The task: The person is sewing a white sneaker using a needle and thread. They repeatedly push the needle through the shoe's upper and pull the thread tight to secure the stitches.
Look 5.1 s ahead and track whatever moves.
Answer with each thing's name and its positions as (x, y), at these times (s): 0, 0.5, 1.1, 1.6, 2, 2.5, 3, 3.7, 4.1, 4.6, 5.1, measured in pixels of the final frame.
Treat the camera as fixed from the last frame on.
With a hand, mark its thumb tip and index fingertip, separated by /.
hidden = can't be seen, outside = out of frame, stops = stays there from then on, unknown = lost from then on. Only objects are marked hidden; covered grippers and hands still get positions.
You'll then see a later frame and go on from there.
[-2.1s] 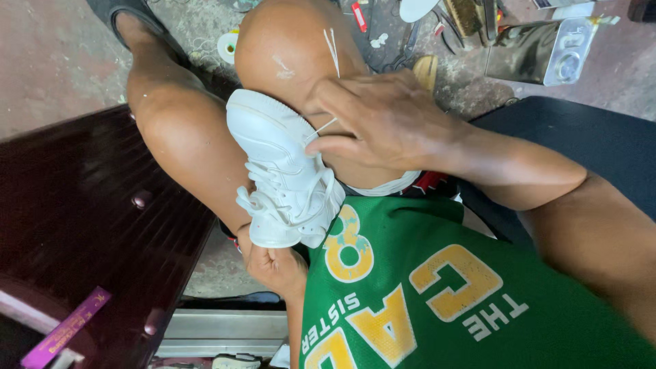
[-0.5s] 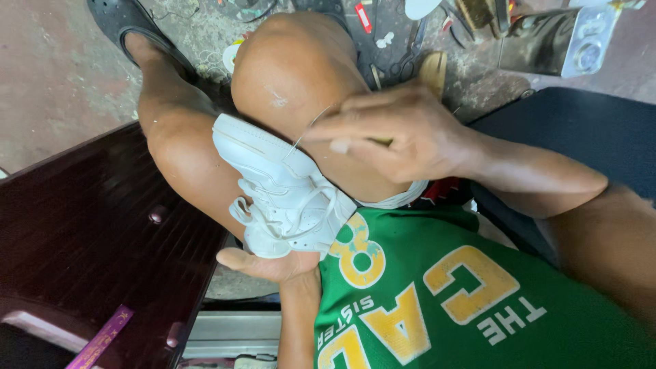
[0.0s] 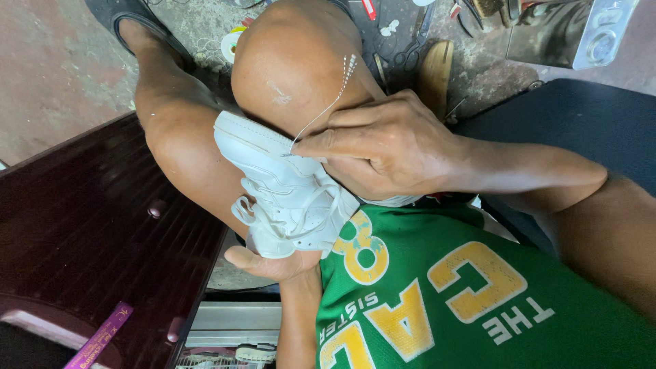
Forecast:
white sneaker: (284, 188) (283, 189) (284, 185) (289, 183) (300, 175) (290, 177) (298, 187) (300, 175) (305, 166) (313, 157) (305, 125)
wooden-handled sewing awl: (313, 157) (306, 160) hidden hidden hidden hidden (343, 139) (365, 124) (350, 146) (360, 140) (370, 135)
white sewing thread: (323, 111) (323, 111) (323, 111) (323, 111) (323, 111) (323, 111) (323, 111) (277, 296) (351, 85) (361, 43) (376, 36)
left hand: (225, 258)/(260, 175) (231, 263)/(261, 174) (253, 259)/(274, 179) (252, 256)/(281, 174) (278, 246)/(311, 185) (247, 245)/(279, 181) (217, 290)/(201, 293) (261, 295)/(273, 287) (325, 222)/(322, 208) (330, 203)/(319, 181) (300, 190)/(293, 161)
right hand: (329, 160)/(302, 149) (323, 170)/(292, 153) (313, 174)/(290, 149) (312, 184)/(306, 167) (285, 177)/(280, 167) (279, 161)/(275, 147) (340, 151)/(333, 140) (351, 148)/(341, 131) (364, 159)/(350, 143) (383, 161)/(363, 148) (386, 140)/(368, 127)

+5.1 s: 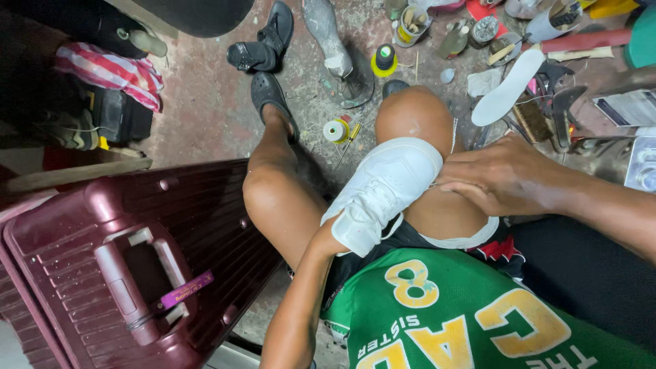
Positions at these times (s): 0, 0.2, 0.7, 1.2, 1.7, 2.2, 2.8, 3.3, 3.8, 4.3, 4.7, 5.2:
white sneaker: (382, 193) (383, 192) (380, 196) (381, 195) (378, 200) (363, 208) (381, 179) stops
wooden-handled sewing awl: (439, 184) (432, 185) (424, 188) (440, 181) (455, 174) (471, 167) (446, 187) (450, 196) (475, 181) (454, 198) (506, 129) (484, 155)
white sewing thread: (454, 135) (471, 139) (468, 150) (459, 145) (451, 160) (438, 181) (438, 180) (440, 176) (449, 179) (438, 190) (429, 197) (435, 194)
left hand: (365, 242)/(366, 217) (364, 244)/(365, 219) (366, 238)/(363, 214) (371, 238)/(365, 215) (369, 235)/(365, 216) (344, 243)/(350, 228) (427, 195)/(420, 183) (412, 187)/(412, 185) (396, 201)/(389, 175) (437, 214)/(433, 163) (448, 207)/(427, 152) (421, 211)/(404, 169)
right hand: (450, 190)/(438, 179) (446, 191)/(432, 179) (434, 200)/(432, 189) (423, 194)/(436, 185) (423, 194)/(454, 185) (456, 176)/(494, 164) (449, 194)/(473, 179) (426, 208)/(438, 185) (450, 198)/(452, 191) (432, 209)/(436, 198) (475, 134)/(481, 122) (448, 195)/(433, 173)

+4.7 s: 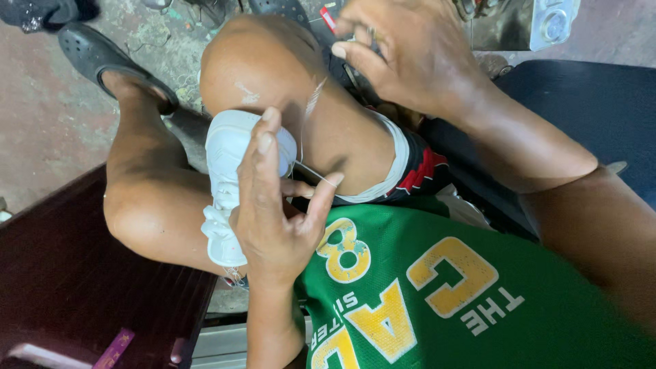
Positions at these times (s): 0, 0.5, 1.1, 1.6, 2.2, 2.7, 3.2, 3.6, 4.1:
white sneaker: (234, 179) (234, 179) (254, 171) (243, 173) (237, 171) (224, 170) (229, 172) (235, 170) (245, 182)
wooden-handled sewing awl: (371, 39) (354, 88) (339, 135) (320, 131) (317, 134) (306, 135) (333, 101) (321, 123) hidden
white sewing thread: (311, 169) (310, 177) (332, 128) (319, 122) (322, 116) (287, 128) (288, 137) hidden hidden
left hand: (337, 172)/(264, 132) (308, 189)/(256, 154) (259, 257)/(248, 259) (244, 259)/(241, 254) (220, 290)/(210, 292) (230, 236)/(220, 221) (230, 237)/(222, 222) (237, 234)/(228, 221) (262, 234)/(261, 225)
right hand: (336, 60)/(337, 39) (332, 158)/(303, 135) (310, 165)/(310, 108) (297, 165)/(292, 96) (296, 158)/(292, 97) (295, 162)/(270, 81) (317, 142)/(295, 80) (303, 142)/(305, 127) (264, 179)/(285, 168)

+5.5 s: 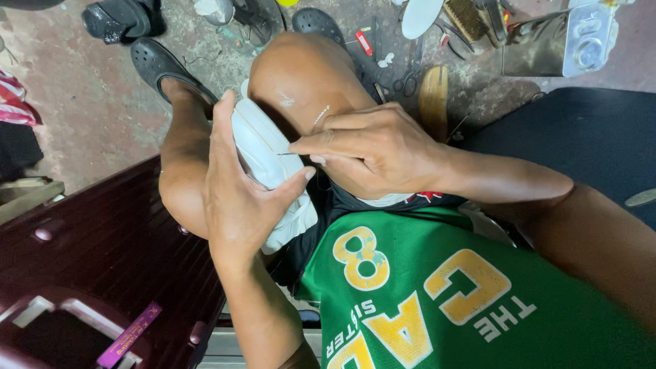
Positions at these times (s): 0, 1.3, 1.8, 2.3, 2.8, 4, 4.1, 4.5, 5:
white sneaker: (269, 169) (281, 171) (278, 188) (266, 195) (255, 207) (288, 155) (290, 154) (303, 154) (287, 158)
wooden-handled sewing awl: (302, 154) hidden hidden (394, 115) (394, 115) (394, 115) (394, 115) (394, 115) (362, 126)
white sewing thread: (321, 116) (321, 116) (321, 116) (264, 260) (236, 288) (257, 257) (260, 254) (262, 260) (356, 138)
left hand: (308, 176)/(222, 94) (309, 170)/(255, 122) (289, 188)/(224, 147) (263, 266)/(256, 266) (224, 305)/(204, 304) (299, 196)/(311, 196) (308, 193)/(316, 192) (326, 189)/(317, 175) (288, 198)/(282, 191)
right hand: (323, 156)/(296, 143) (348, 159)/(342, 151) (330, 164)/(326, 150) (279, 280)/(248, 251) (251, 222)/(257, 214) (258, 227)/(254, 221) (263, 235)/(257, 227) (314, 227)/(299, 195) (367, 138)/(362, 120)

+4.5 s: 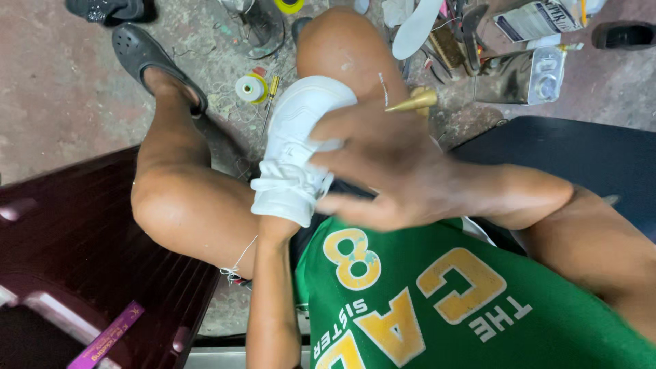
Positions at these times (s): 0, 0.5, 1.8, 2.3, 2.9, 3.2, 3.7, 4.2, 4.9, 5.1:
white sneaker: (297, 149) (281, 150) (270, 147) (273, 145) (277, 148) (309, 120) stops
wooden-handled sewing awl: (410, 103) (372, 117) (346, 120) (347, 119) (411, 78) (407, 112) hidden hidden hidden (422, 46)
white sewing thread: (243, 254) (353, 136) (333, 130) (336, 127) (354, 119) (353, 122) (350, 134) (328, 135) (350, 142) (348, 142)
left hand: (316, 185)/(308, 171) (274, 193)/(270, 185) (260, 185)/(256, 176) (272, 189)/(267, 184) (244, 216)/(243, 200) (313, 195)/(293, 183) (334, 140)/(329, 134) (321, 132)/(315, 90) (358, 150)/(348, 102) (363, 145)/(337, 99)
right hand: (332, 198)/(325, 162) (379, 126)/(374, 110) (362, 134)/(361, 117) (346, 130)/(363, 108) (381, 97)/(421, 81) (379, 130)/(414, 105) (356, 158)/(363, 127) (362, 148)/(361, 129) (361, 121)/(366, 111) (398, 61)/(411, 52)

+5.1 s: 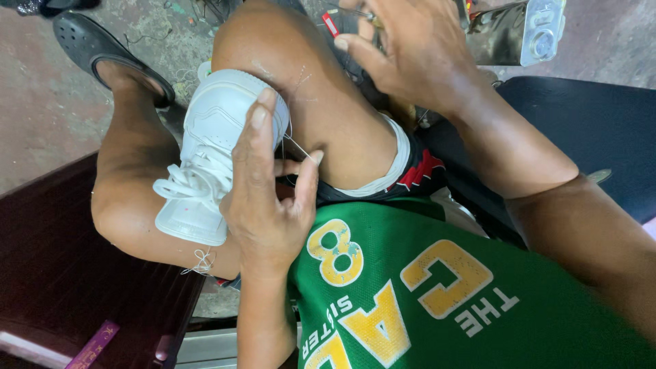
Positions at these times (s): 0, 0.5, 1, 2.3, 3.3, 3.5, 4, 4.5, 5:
white sneaker: (215, 154) (215, 154) (191, 168) (205, 157) (230, 143) (235, 140) (222, 145) (235, 139) (230, 143)
wooden-handled sewing awl: (374, 21) (350, 66) (328, 108) (332, 90) (385, 107) (355, 106) (364, 95) (331, 118) (308, 127)
white sewing thread: (299, 146) (306, 143) (306, 107) (304, 93) (313, 104) (316, 102) (307, 113) hidden hidden
left hand: (314, 149)/(260, 112) (280, 200)/(240, 181) (238, 239)/(213, 242) (200, 269)/(192, 248) (230, 191)/(232, 183) (233, 190)/(234, 180) (230, 196)/(217, 175) (243, 196)/(240, 185) (238, 203)/(238, 195)
right hand: (346, 43)/(359, 31) (335, 128)/(319, 108) (288, 145)/(283, 57) (284, 121)/(282, 40) (363, 134)/(331, 34) (319, 146)/(301, 38) (322, 117)/(328, 108) (299, 128)/(313, 123) (280, 119)/(295, 112)

